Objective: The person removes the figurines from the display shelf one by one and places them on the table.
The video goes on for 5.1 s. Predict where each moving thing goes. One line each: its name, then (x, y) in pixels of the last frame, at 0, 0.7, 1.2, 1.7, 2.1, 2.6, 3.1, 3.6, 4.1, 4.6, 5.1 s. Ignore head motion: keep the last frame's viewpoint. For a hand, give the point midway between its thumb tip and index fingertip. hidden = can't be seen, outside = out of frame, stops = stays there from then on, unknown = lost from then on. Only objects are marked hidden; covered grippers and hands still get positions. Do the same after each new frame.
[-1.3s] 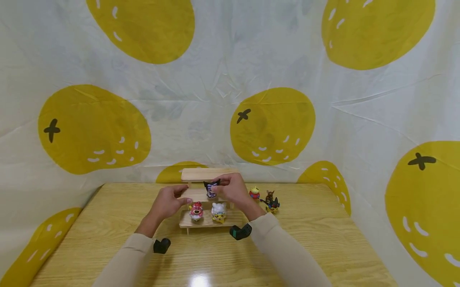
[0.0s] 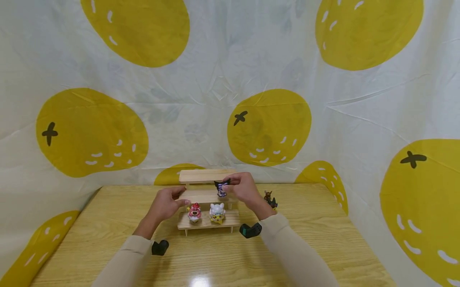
black and purple Kuromi figurine: (222, 189) (231, 189) (236, 189) (240, 189) (242, 189) (245, 189) (249, 192) (251, 194) (252, 195) stops
right hand: (226, 186) (236, 185) (240, 186) (244, 186) (247, 186) (250, 186) (253, 188) (256, 190) (257, 192) (257, 193) (258, 196)

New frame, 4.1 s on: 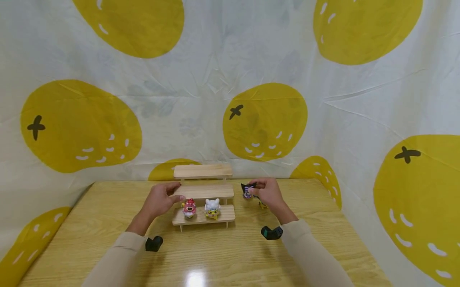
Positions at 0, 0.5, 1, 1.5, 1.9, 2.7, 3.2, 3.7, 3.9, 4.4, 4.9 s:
right hand: (253, 188) (253, 189) (254, 192) (252, 193) (251, 194) (252, 194) stops

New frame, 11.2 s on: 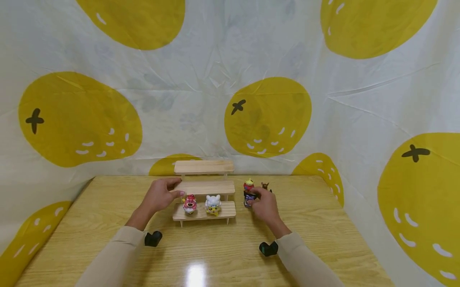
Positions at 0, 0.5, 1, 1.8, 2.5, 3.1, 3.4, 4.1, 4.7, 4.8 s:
yellow figurine with white hat: (213, 205) (213, 205) (213, 205) (213, 204) (215, 204) (225, 205) (230, 205) (240, 207) (247, 208) (250, 209)
right hand: (253, 197) (257, 188) (241, 198) (219, 204) (217, 205) (227, 206) (231, 207) (243, 209) (251, 211) (253, 211)

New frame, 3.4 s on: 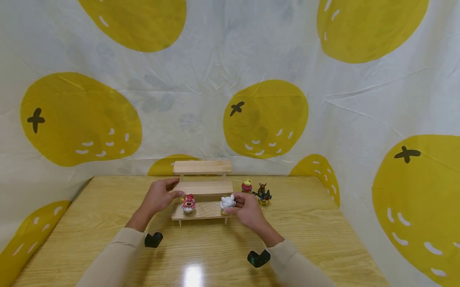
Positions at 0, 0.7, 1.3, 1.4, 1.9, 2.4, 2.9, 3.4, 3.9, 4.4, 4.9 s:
yellow figurine with white hat: (228, 205) (238, 207) (245, 208) (247, 208) (251, 210) (254, 210) (257, 209) (261, 211) (264, 210) (267, 210) (268, 211)
right hand: (229, 206) (241, 208) (249, 210) (251, 211) (255, 213) (258, 211) (261, 212) (265, 212) (268, 212) (272, 212) (273, 212)

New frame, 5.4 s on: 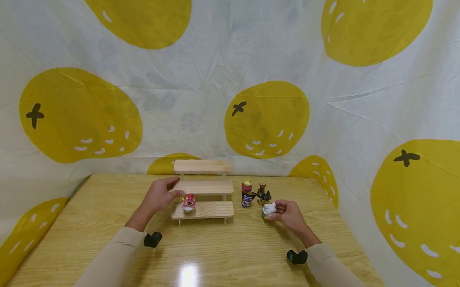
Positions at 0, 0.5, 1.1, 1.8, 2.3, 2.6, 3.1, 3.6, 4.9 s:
right hand: (274, 212) (274, 211) (274, 211) (282, 203) (276, 197) (267, 198) (253, 201) (241, 203) (217, 206)

